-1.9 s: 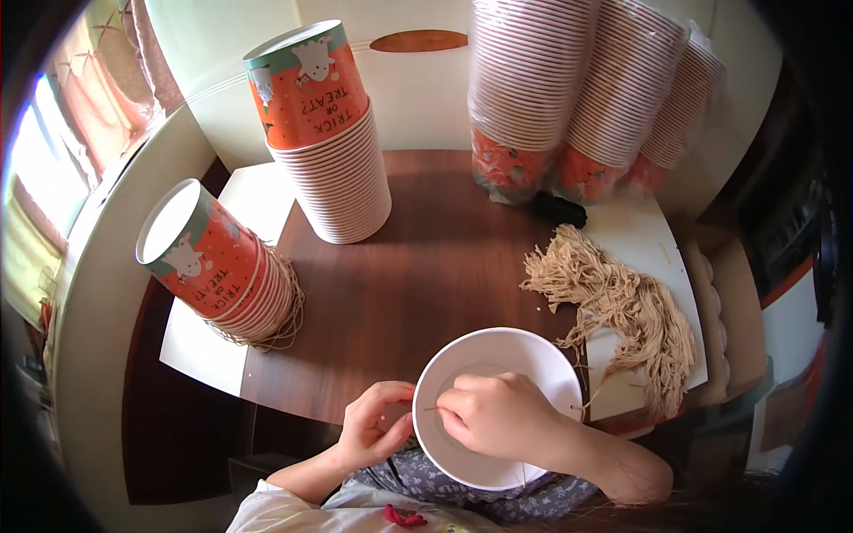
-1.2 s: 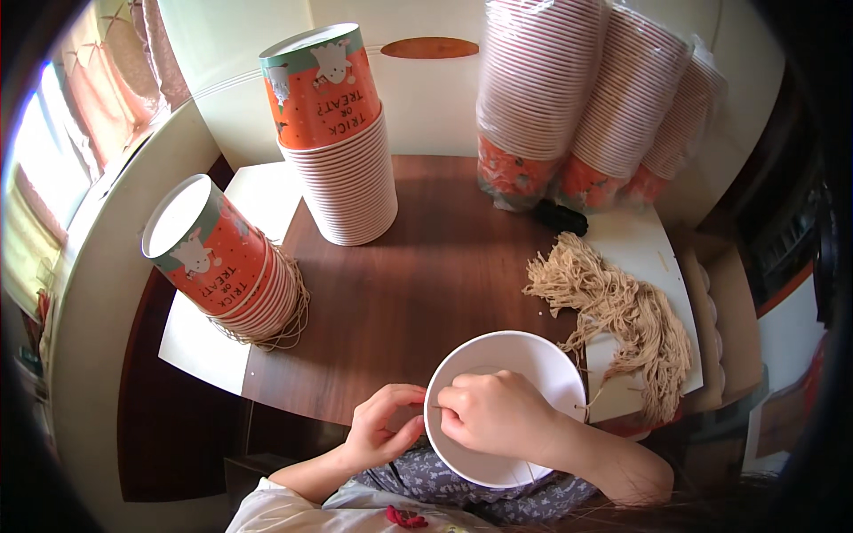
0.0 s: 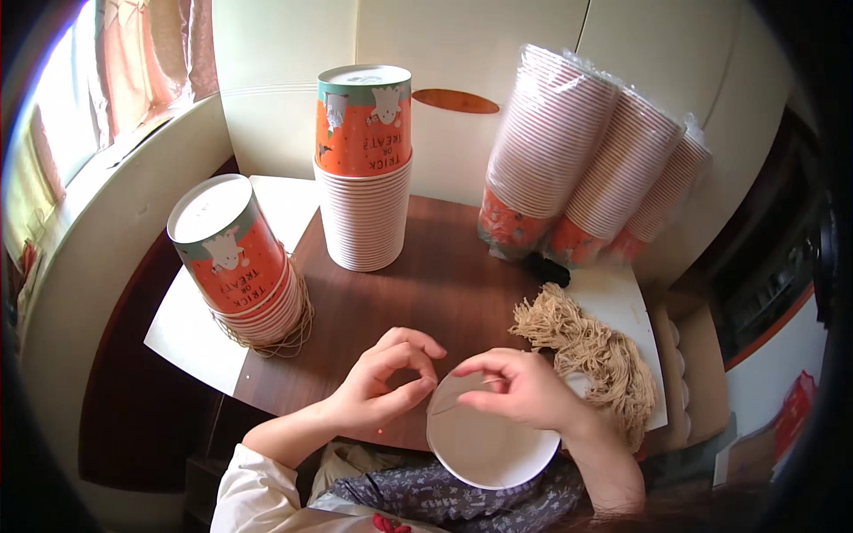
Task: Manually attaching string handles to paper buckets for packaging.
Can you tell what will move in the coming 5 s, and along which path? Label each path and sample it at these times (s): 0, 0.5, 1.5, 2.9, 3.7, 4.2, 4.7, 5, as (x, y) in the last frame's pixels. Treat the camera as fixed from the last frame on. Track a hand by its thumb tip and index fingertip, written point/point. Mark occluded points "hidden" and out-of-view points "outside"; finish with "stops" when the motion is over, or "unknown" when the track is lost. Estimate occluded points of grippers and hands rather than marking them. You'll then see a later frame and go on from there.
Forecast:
orange paper bucket with white interior: (493, 425) (493, 423) (512, 390) (517, 386) stops
piece of twine: (482, 382) (463, 358) (512, 385) stops
left hand: (422, 381)/(424, 380) (443, 389)/(454, 390) (460, 382)/(467, 402) (455, 389)/(449, 380) (440, 398)/(444, 388) (450, 398)/(455, 389) stops
right hand: (465, 397)/(459, 376) (455, 360)/(448, 365) (471, 403)/(475, 388) (451, 398)/(466, 372) (463, 397)/(463, 392) (462, 392)/(468, 385) (467, 394)/(470, 384) (472, 391)/(475, 384)

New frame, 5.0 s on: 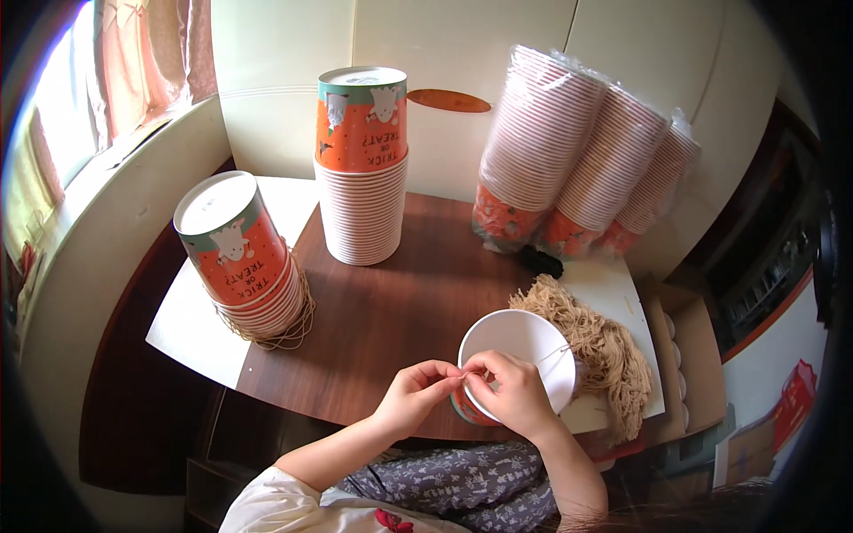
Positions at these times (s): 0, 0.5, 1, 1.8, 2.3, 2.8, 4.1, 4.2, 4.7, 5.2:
left hand: (452, 378)/(459, 373) (447, 378)/(463, 379) (450, 379)/(457, 372) (449, 369)/(454, 368) (450, 364)/(456, 366) (456, 359)/(462, 358) (450, 362)/(450, 363) (450, 363)/(450, 363) (463, 375)/(465, 371) (469, 381)/(471, 379)
right hand: (470, 375)/(473, 368) (467, 385)/(472, 381) (466, 381)/(470, 375) (461, 391)/(467, 378) (466, 378)/(474, 374) (475, 359)/(480, 351) (485, 382)/(489, 374) (486, 383)/(492, 378) (474, 389)/(488, 383) (475, 376)/(488, 378)

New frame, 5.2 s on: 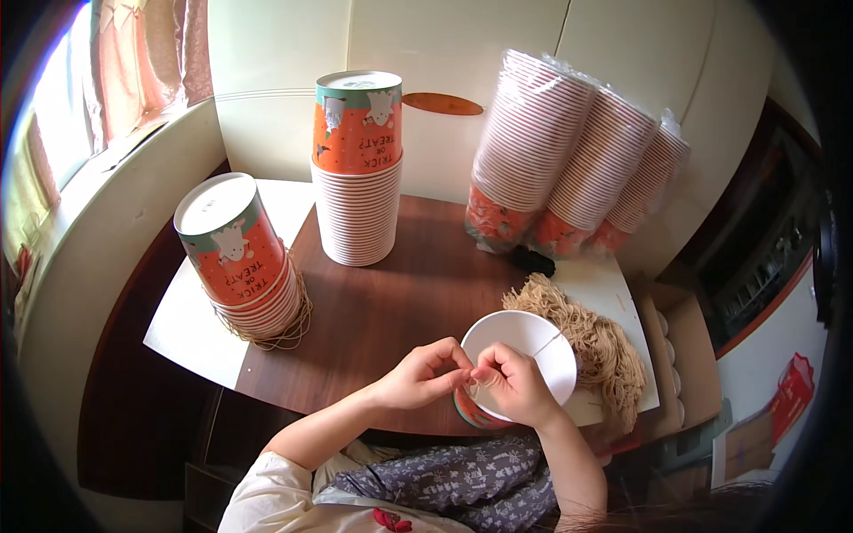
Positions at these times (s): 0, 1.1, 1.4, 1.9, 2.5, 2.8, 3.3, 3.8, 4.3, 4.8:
left hand: (465, 376)/(467, 373) (469, 373)/(472, 373) (470, 374)/(473, 373) (464, 367)/(462, 366) (458, 358)/(457, 357) (456, 357)/(456, 354) (456, 360)/(456, 357) (457, 363)/(456, 360) (453, 365)/(451, 362) (441, 361)/(442, 360)
right hand: (471, 370)/(484, 372) (484, 384)/(491, 382) (484, 370)/(492, 369) (483, 373)/(490, 371) (469, 376)/(474, 368) (472, 375)/(471, 366) (467, 373)/(461, 372) (466, 371)/(463, 372) (461, 372)/(458, 372) (456, 375)/(456, 368)

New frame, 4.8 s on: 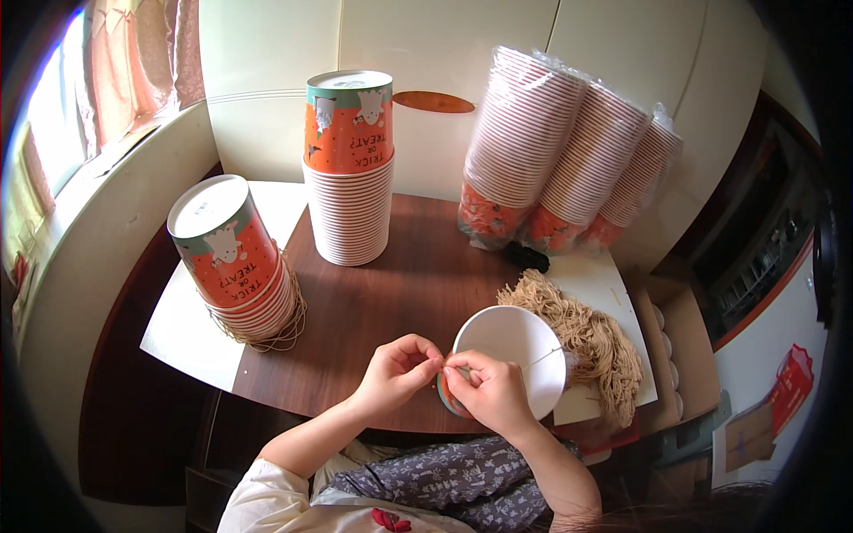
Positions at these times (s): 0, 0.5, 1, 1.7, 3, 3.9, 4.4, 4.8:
piece of twine: (490, 373) (480, 363) (484, 346) (493, 358) (486, 348) stops
left hand: (435, 358)/(437, 358) (438, 344)/(437, 344) (448, 342)/(447, 341) (441, 330)/(444, 335) (430, 334)/(427, 328) (432, 364)/(440, 351) stops
right hand: (451, 372)/(450, 365) (474, 363)/(468, 355) (476, 346)/(477, 343) (461, 377)/(468, 368) (453, 355)/(443, 353) (454, 353)/(443, 357) (458, 361)/(458, 355) (461, 367)/(458, 361)

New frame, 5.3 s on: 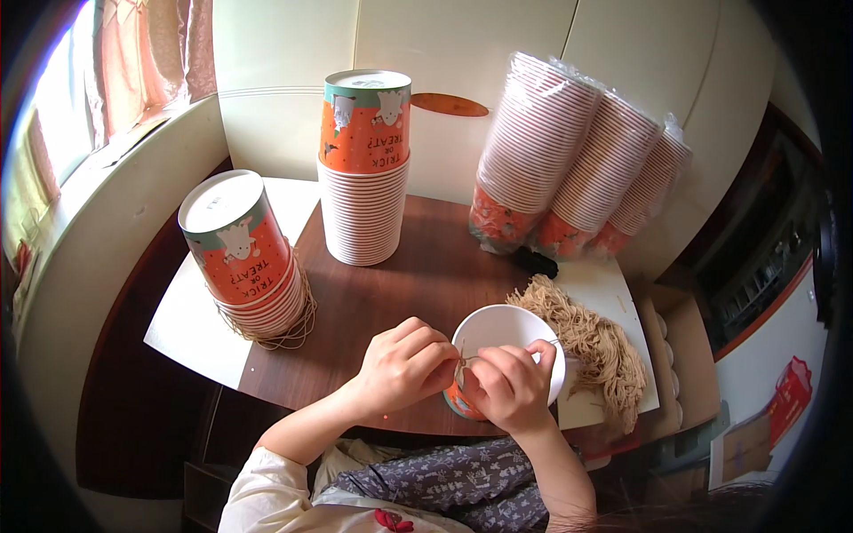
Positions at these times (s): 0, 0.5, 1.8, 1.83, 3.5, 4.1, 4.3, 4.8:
left hand: (449, 364)/(453, 353) (450, 361)/(454, 351) (454, 353)/(457, 342) (454, 352)/(457, 342) (464, 366)/(464, 352) (468, 357)/(468, 352) stops
right hand: (473, 370)/(476, 367) (476, 370)/(478, 365) (486, 355)/(487, 351) (487, 354)/(488, 350) (476, 346)/(477, 345) (477, 346)/(480, 343) (479, 345)/(482, 342) (489, 342)/(496, 341)

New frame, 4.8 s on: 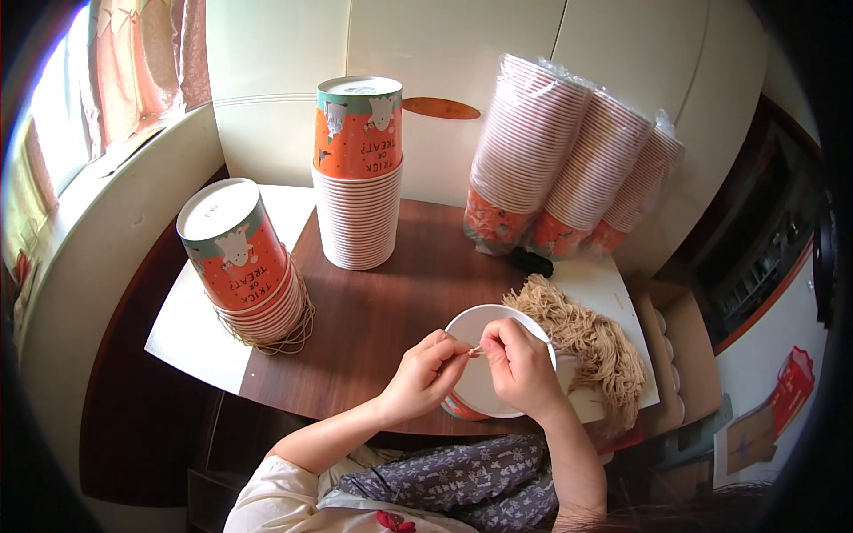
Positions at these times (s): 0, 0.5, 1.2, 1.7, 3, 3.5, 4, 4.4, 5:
orange paper bucket with white interior: (498, 362) (499, 373) (499, 386) stops
piece of twine: (488, 349) (487, 346) (488, 348) (489, 347) (492, 351) (520, 337) (531, 338) (533, 340) (535, 330)
left hand: (465, 360)/(469, 353) (465, 358)/(467, 349) (464, 359)/(465, 351) (466, 356)/(472, 346) (472, 358)/(469, 355) (448, 372)/(444, 366) (435, 371)/(434, 367) (431, 365)/(430, 363) (429, 366)/(415, 363)
right hand: (485, 341)/(492, 340) (479, 343)/(485, 339) (482, 344)/(488, 341) (482, 348)/(486, 343) (497, 351)/(501, 350) (547, 326)/(550, 327) (572, 323)/(575, 325) (570, 331)/(573, 334) (559, 333)/(558, 325)

